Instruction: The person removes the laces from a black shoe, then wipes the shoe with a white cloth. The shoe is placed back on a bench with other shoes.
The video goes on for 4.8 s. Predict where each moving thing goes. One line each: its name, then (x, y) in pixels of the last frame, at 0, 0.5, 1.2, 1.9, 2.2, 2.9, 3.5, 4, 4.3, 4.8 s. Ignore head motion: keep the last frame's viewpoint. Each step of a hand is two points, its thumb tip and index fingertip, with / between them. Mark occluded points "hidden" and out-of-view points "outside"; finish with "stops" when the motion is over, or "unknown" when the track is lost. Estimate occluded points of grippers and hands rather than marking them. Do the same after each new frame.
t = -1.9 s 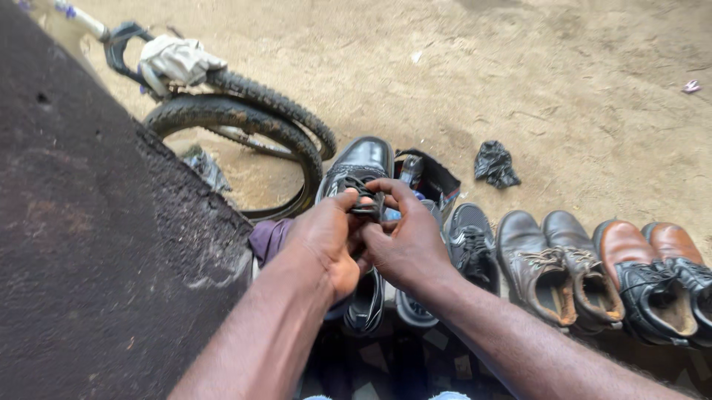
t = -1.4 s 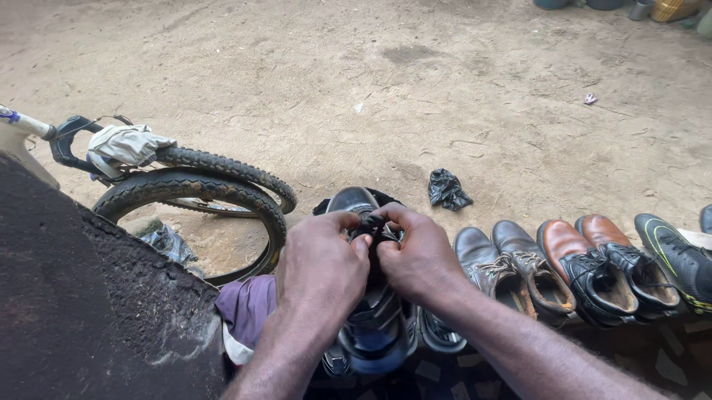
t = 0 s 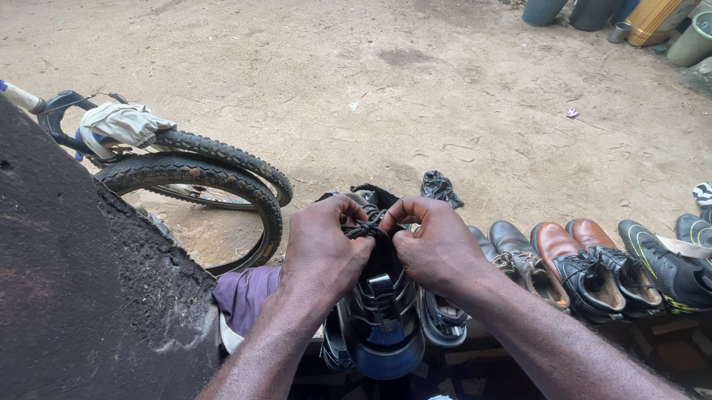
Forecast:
black leather shoe: (380, 283) (370, 275) (373, 285) (335, 295) (337, 303) (327, 290) (323, 280) (324, 274) (355, 297) (365, 269)
black shoelace: (368, 226) (365, 211) (364, 202) (331, 211) (324, 217) (337, 218) (340, 203) (332, 186) (339, 176) (348, 216)
left hand: (366, 240)/(364, 223) (361, 222)/(344, 225) (366, 220)/(360, 213) (336, 228)/(334, 246) (323, 227)/(322, 250) (330, 225)/(336, 233) (338, 217)/(349, 219) (332, 189)/(346, 210) (334, 172)/(356, 190) (355, 244)/(327, 260)
right hand: (390, 237)/(385, 237) (385, 200)/(382, 213) (394, 192)/(384, 217) (348, 227)/(353, 228) (345, 217)/(350, 231) (368, 214)/(388, 241) (395, 176)/(414, 140) (355, 282)/(343, 214) (386, 259)/(368, 246) (390, 245)/(390, 254)

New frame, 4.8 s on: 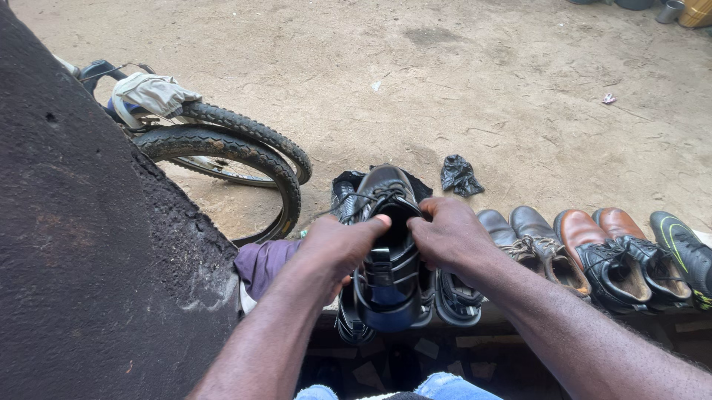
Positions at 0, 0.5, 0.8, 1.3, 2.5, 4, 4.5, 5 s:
black leather shoe: (386, 247) (379, 220) (369, 231) (365, 219) (356, 257) (331, 254) (334, 249) (351, 237)
black shoelace: (373, 194) (371, 187) (370, 179) (363, 171) (364, 196) (339, 208) (348, 202) (372, 196)
left hand: (378, 221)/(350, 236) (397, 210)/(396, 226) (367, 196)/(375, 200) (335, 210)/(325, 175) (346, 216)/(341, 210) (311, 220)/(315, 215) (323, 217)/(323, 211) (324, 206)/(329, 205)
right hand: (413, 225)/(412, 235) (400, 219)/(398, 217) (405, 214)/(396, 224) (381, 186)/(397, 159) (375, 215)/(387, 214) (367, 208)/(398, 242) (348, 225)/(367, 210) (411, 191)/(433, 181)

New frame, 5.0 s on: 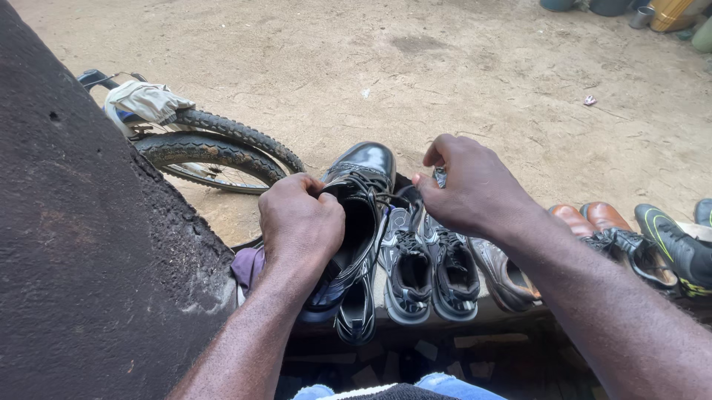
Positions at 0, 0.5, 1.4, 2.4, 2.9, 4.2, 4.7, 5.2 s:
black leather shoe: (348, 228) (398, 238) (402, 237) (400, 250) (413, 254) (418, 232) (407, 197) (357, 193)
black shoelace: (367, 187) (384, 174) (372, 172) (371, 188) (396, 184) (423, 170) (405, 160) (371, 181)
left hand: (321, 197)/(325, 197) (371, 191)/(372, 169) (328, 169)/(330, 165) (331, 200)/(315, 195) (377, 196)/(364, 206) (411, 185)/(375, 195) (379, 167)/(380, 174) (351, 193)/(326, 182)
right hand: (406, 180)/(425, 170) (421, 191)/(416, 180) (419, 178)/(410, 167) (415, 196)/(409, 181) (425, 199)/(421, 178) (451, 187)/(448, 170) (440, 192)/(439, 170) (390, 187)/(397, 187)

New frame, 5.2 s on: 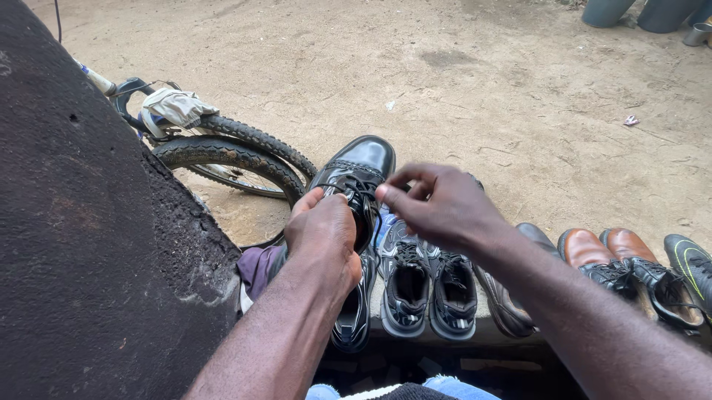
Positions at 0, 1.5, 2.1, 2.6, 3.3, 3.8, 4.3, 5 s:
black leather shoe: (347, 200) (376, 225) (357, 225) (367, 230) (361, 230) (366, 241) (371, 241) (359, 240)
black shoelace: (358, 189) (392, 206) (378, 205) (385, 219) (382, 218) (385, 228) (392, 220) (383, 224)
left hand: (340, 200)/(320, 188) (376, 225)/(371, 198) (365, 219)/(359, 193) (388, 218)/(366, 205) (374, 213)/(362, 200) (380, 216)/(368, 209) (382, 215)/(371, 209) (372, 214)/(361, 206)
right hand: (374, 196)/(385, 197) (415, 169)/(413, 165) (383, 183)/(386, 193) (386, 202)/(391, 199) (382, 217)/(391, 212) (396, 209)/(382, 197) (397, 193)/(402, 195) (388, 201)/(371, 187)

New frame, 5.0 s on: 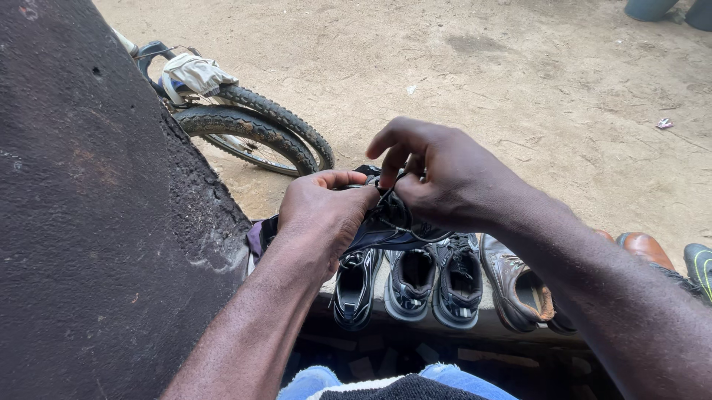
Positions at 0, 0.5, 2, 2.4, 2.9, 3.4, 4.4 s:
black leather shoe: (367, 220) (362, 216) (347, 211) (355, 213) (336, 225) (343, 229) (345, 221)
black shoelace: (393, 206) (384, 205) (386, 196) (393, 185) (379, 193) (374, 183) (371, 194)
left hand: (382, 194)/(372, 186) (377, 194)/(366, 186) (362, 181)/(357, 185) (374, 192)/(373, 192) (365, 189)/(357, 193) (364, 181)/(353, 187) (349, 177)/(341, 183)
right hand: (400, 182)/(384, 167) (384, 188)/(398, 189) (387, 189)/(385, 183) (405, 169)/(421, 166) (379, 204)/(379, 193) (371, 193)/(384, 183) (368, 176)/(376, 199)

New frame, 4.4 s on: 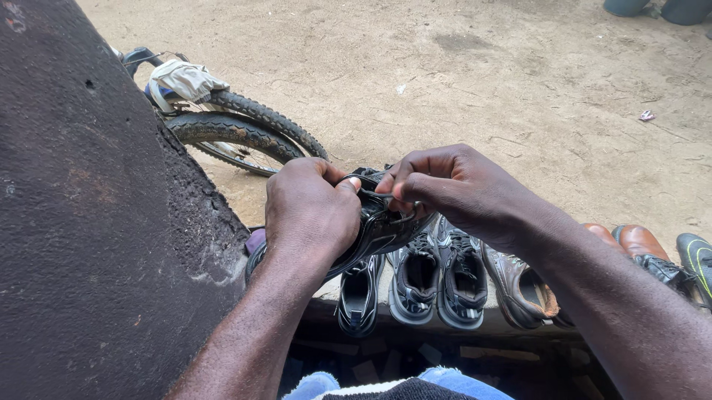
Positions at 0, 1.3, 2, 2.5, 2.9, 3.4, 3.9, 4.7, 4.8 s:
black leather shoe: (354, 228) (362, 219) (358, 224) (358, 224) (359, 228) (359, 230) (361, 219) (379, 221) (379, 218)
black shoelace: (382, 200) (394, 205) (392, 203) (389, 197) (388, 198) (385, 195) (400, 214) (405, 229) (406, 227)
left hand: (356, 182)/(347, 188) (366, 182)/(358, 188) (367, 184)/(359, 191) (367, 182)/(359, 190) (369, 181)/(363, 189) (371, 185)/(363, 193) (366, 182)/(358, 185) (387, 180)/(341, 187) (394, 178)/(354, 206)
right hand: (378, 181)/(386, 204) (401, 208)/(422, 223) (406, 210)/(435, 225) (396, 203)/(418, 216) (385, 194)/(403, 201) (377, 196)/(396, 206) (428, 169)/(443, 141) (413, 194)/(407, 185) (414, 187)/(406, 177)

